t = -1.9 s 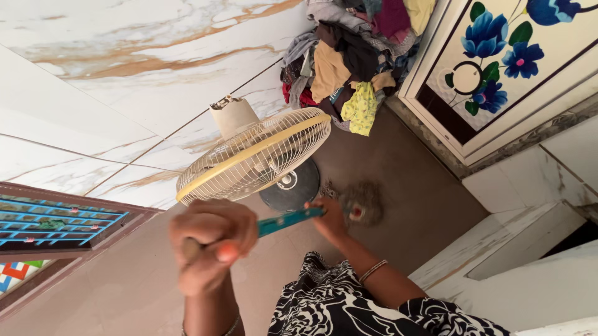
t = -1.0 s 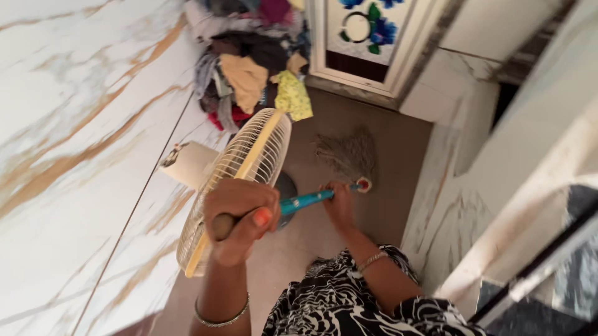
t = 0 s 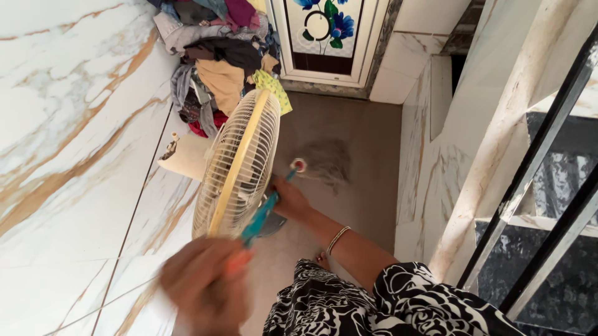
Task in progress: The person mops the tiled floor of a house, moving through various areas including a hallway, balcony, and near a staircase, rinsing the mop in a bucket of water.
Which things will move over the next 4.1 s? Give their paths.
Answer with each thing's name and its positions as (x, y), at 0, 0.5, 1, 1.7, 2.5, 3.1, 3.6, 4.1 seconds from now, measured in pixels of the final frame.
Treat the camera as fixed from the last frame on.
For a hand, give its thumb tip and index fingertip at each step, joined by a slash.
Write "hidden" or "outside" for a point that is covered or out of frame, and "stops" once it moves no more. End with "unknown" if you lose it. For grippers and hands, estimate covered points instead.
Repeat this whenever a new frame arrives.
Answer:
string mop with blue handle: (271, 202) (239, 182) (285, 167) (268, 203) (279, 148) (213, 161) (191, 183) (134, 171)
left hand: (239, 255)/(235, 250) (87, 155)/(117, 183) (212, 162)/(211, 178) (163, 108)/(169, 132) (253, 156)/(256, 157) (141, 117)/(144, 146) (146, 187)/(155, 198) (24, 202)/(44, 204)
right hand: (266, 199)/(270, 187) (256, 193)/(253, 186) (298, 170)/(305, 169) (283, 219)/(284, 219) (284, 162)/(289, 152) (218, 180)/(229, 183) (203, 195)/(216, 196) (153, 180)/(168, 179)

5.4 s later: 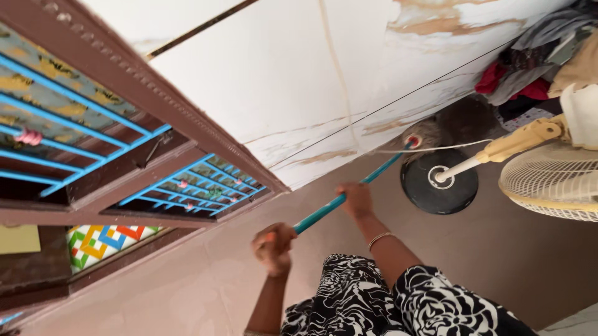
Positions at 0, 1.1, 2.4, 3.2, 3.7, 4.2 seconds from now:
string mop with blue handle: (336, 203) (272, 278) (454, 251) (437, 221) (399, 175) (406, 171)
left hand: (267, 235)/(280, 248) outside (505, 258)/(471, 264) (394, 179)/(372, 195) (422, 160)/(413, 170) (425, 71)/(408, 98)
right hand: (342, 195)/(342, 196) (260, 267)/(272, 269) (415, 234)/(421, 239) (394, 203)/(402, 212) (373, 176)/(379, 172) (370, 176)/(378, 182)

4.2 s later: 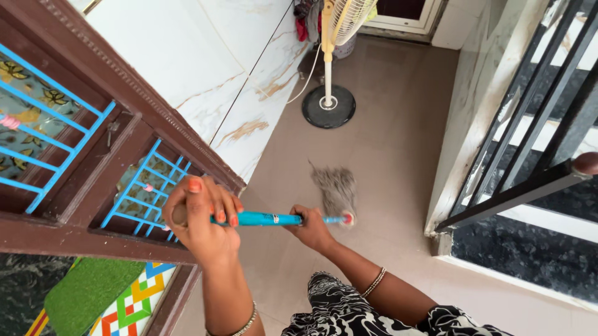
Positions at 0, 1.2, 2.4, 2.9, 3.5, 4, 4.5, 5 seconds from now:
string mop with blue handle: (292, 220) (324, 137) (350, 155) (309, 178) (277, 251) (324, 291) outside outside
left hand: (194, 184)/(208, 209) (287, 124)/(285, 137) (319, 163)/(314, 171) (243, 145)/(235, 158) (191, 215)/(173, 216) (270, 330)/(253, 325) outside outside
right hand: (285, 224)/(294, 223) (320, 148)/(326, 146) (347, 158)/(355, 156) (313, 184)/(320, 182) (285, 244)/(294, 245) (330, 263)/(333, 274) (332, 298)/(335, 309) (310, 293)/(318, 303)

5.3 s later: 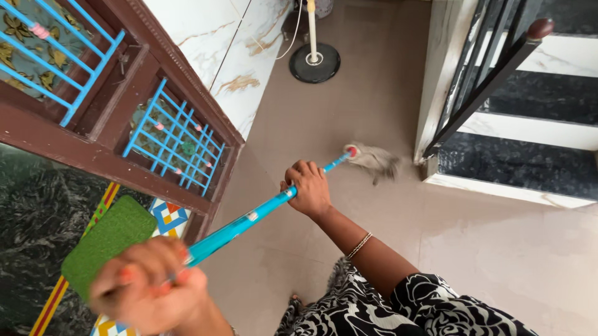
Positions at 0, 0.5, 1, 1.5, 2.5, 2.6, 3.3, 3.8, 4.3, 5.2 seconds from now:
string mop with blue handle: (287, 194) (276, 193) (269, 211) (323, 144) (314, 169) (309, 165) (284, 184) (257, 288) (289, 282) (327, 158)
left hand: (153, 261)/(152, 261) (245, 210)/(248, 224) (212, 226)/(194, 236) (329, 166)/(314, 173) (297, 172)/(287, 191) (309, 174)/(301, 194) (291, 202)/(285, 218) outside outside (299, 156)/(296, 176)
right hand: (285, 184)/(291, 184) (272, 187)/(284, 190) (265, 203)/(280, 213) (317, 150)/(321, 143) (298, 182)/(313, 186) (295, 175)/(309, 175) (281, 191)/(278, 189) (250, 299)/(258, 295) (280, 290)/(283, 289) (322, 168)/(327, 170)

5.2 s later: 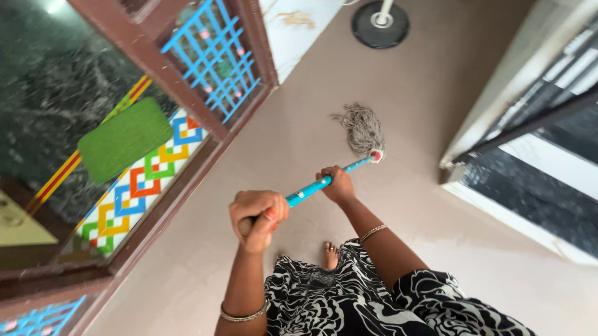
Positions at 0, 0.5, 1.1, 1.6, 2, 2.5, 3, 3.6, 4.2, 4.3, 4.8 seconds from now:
string mop with blue handle: (323, 182) (314, 202) (244, 189) (245, 175) (257, 186) (306, 160) (311, 161) (325, 223) (345, 212) (343, 215) (340, 260)
left hand: (274, 209)/(266, 224) (238, 147)/(243, 156) (6, 255)/(51, 265) (146, 165)/(160, 190) (135, 120)/(151, 141) (270, 171)/(253, 180) (256, 141)/(256, 156) (283, 223)/(270, 222) (297, 226)/(288, 228) (291, 197)/(279, 207) (345, 230)/(320, 231)
right hand: (318, 177)/(323, 180) (313, 195)/(317, 203) (249, 176)/(258, 183) (251, 171)/(263, 176) (260, 186)/(268, 194) (308, 155)/(314, 162) (310, 164)/(318, 162) (324, 200)/(327, 208) (344, 196)/(350, 203) (344, 198)/(348, 207) (335, 226)/(335, 239)

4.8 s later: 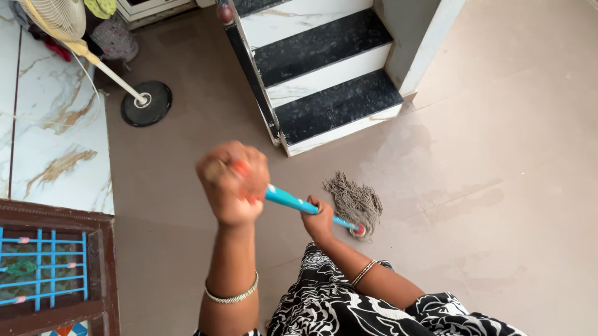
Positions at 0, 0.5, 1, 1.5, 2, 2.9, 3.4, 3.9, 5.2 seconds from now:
string mop with blue handle: (309, 208) (337, 184) (301, 208) (378, 250) (421, 206) (424, 239) (449, 253) (442, 230) (332, 266)
left hand: (242, 162)/(240, 182) (332, 232)/(320, 231) (224, 193)/(221, 218) (382, 321)/(355, 310) (451, 261)/(436, 258) (420, 204)/(390, 234) (487, 300)/(455, 291) (460, 269)/(443, 271) outside
right hand: (303, 205)/(312, 211) (328, 181)/(338, 179) (304, 207)/(310, 203) (343, 230)/(350, 241) (397, 202)/(407, 190) (385, 222)/(394, 233) (412, 223)/(421, 239) (419, 210)/(424, 219) (311, 258)/(319, 250)

